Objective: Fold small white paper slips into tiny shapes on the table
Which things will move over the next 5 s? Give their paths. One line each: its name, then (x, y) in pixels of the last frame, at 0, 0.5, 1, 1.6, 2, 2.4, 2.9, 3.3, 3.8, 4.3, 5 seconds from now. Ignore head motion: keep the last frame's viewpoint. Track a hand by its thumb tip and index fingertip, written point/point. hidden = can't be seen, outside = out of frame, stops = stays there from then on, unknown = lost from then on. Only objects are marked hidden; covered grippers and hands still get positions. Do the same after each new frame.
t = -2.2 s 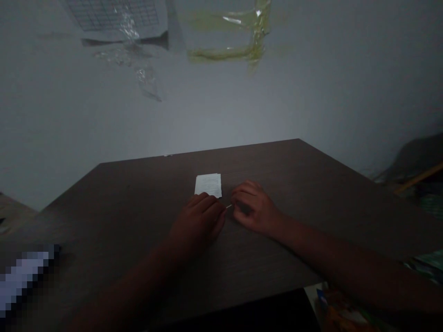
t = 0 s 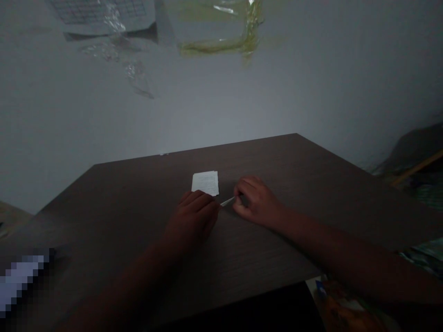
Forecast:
small folded white paper slip: (226, 202) (227, 207) (226, 201) (227, 207) (225, 200) (225, 204) (225, 201) (225, 200) (224, 206) (225, 202) (218, 209)
right hand: (239, 198)/(238, 201) (231, 208)/(230, 214) (240, 194)/(239, 198) (233, 203)/(234, 211) (239, 194)/(238, 197) (229, 206)/(229, 210) (237, 194)/(237, 198) (236, 197)/(234, 196) (231, 203)/(233, 206) (230, 199)/(228, 199) (224, 206)/(225, 212)

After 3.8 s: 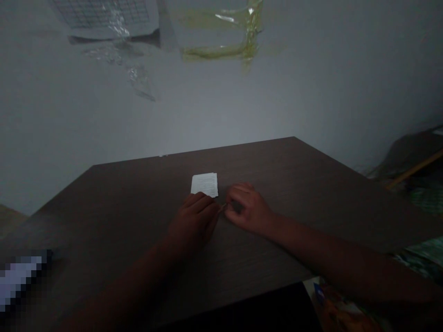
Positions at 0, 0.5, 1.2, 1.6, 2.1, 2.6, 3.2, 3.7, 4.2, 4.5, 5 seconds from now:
left hand: (218, 209)/(219, 215) (211, 205)/(216, 209) (208, 209)/(209, 217) (199, 204)/(199, 210) (216, 211)/(219, 214) (209, 210)/(210, 216) (214, 204)/(215, 201) (213, 205)/(214, 206) (217, 208)/(220, 207) stops
right hand: (229, 205)/(230, 208) (228, 201)/(226, 200) (222, 208)/(222, 214) (227, 202)/(227, 208) (225, 210)/(226, 216) (226, 206)/(226, 213) (226, 200)/(225, 203) (228, 203)/(226, 205) (228, 210)/(219, 207) (228, 203)/(225, 205) (226, 206)/(226, 209)

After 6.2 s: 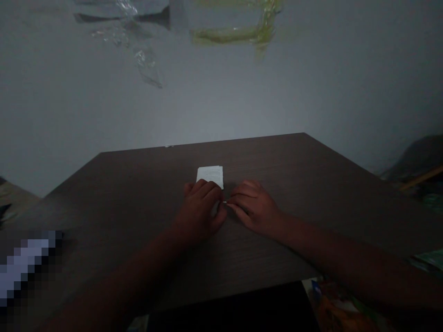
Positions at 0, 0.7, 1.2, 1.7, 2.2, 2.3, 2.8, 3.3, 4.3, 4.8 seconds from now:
small folded white paper slip: (225, 203) (225, 195) (228, 200) (225, 200) (227, 201) (229, 200) (229, 193) (226, 201) (230, 202) (232, 204)
left hand: (218, 203)/(221, 206) (207, 199)/(207, 203) (220, 204)/(223, 210) (216, 202)/(216, 210) (221, 205)/(222, 211) (221, 206)/(223, 213) (205, 197)/(204, 205) (219, 203)/(220, 210) (220, 201)/(223, 204) (229, 205)/(229, 212)

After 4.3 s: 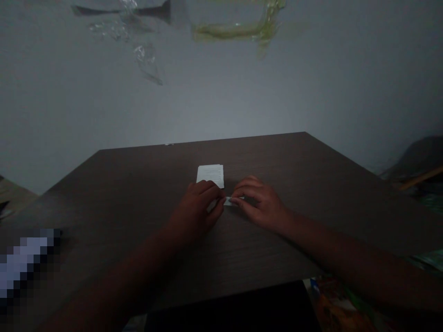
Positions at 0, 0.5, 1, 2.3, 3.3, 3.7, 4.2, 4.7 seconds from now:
left hand: (221, 200)/(224, 203) (230, 204)/(230, 211) (221, 197)/(222, 206) stops
right hand: (233, 198)/(232, 203) (235, 202)/(236, 208) (243, 191)/(239, 190) (236, 198)/(234, 201) (237, 197)/(236, 202) (243, 191)/(242, 193) (235, 196)/(235, 200) (234, 199)/(232, 202)

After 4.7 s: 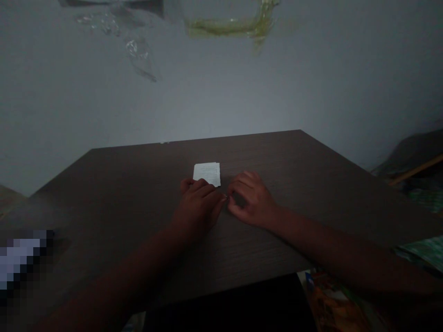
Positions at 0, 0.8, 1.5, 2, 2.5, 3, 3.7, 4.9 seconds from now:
left hand: (221, 196)/(220, 205) (221, 197)/(221, 204) (219, 195)/(219, 203) (220, 197)/(220, 204) (221, 197)/(219, 207) (213, 190)/(214, 195) (217, 199)/(218, 192) (219, 204)/(218, 196)
right hand: (231, 196)/(230, 199) (233, 193)/(233, 195) (234, 192)/(234, 195) (232, 193)/(231, 196) (228, 196)/(228, 200) (238, 186)/(238, 187) (229, 199)/(225, 194) (226, 198)/(225, 194)

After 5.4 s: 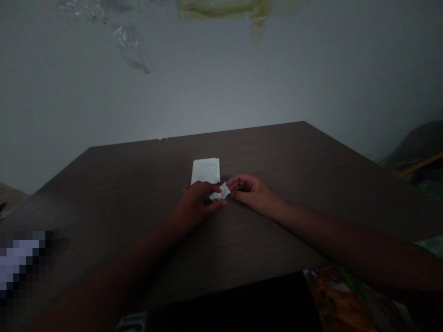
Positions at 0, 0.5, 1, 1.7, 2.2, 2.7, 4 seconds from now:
small folded white paper slip: (221, 192) (223, 192) (223, 196) (226, 206) (220, 199) (223, 198) (226, 196)
left hand: (221, 202)/(220, 193) (225, 201)/(222, 194) (211, 189)/(212, 193) (215, 204)/(225, 198) (213, 200)/(220, 189) (209, 202)/(224, 198) (221, 197)/(221, 203)
right hand: (229, 195)/(227, 188) (229, 194)/(232, 187) (232, 192)/(235, 190) (228, 207)/(229, 208) (230, 206)/(226, 209) (236, 198)/(224, 193) (231, 197)/(225, 192)

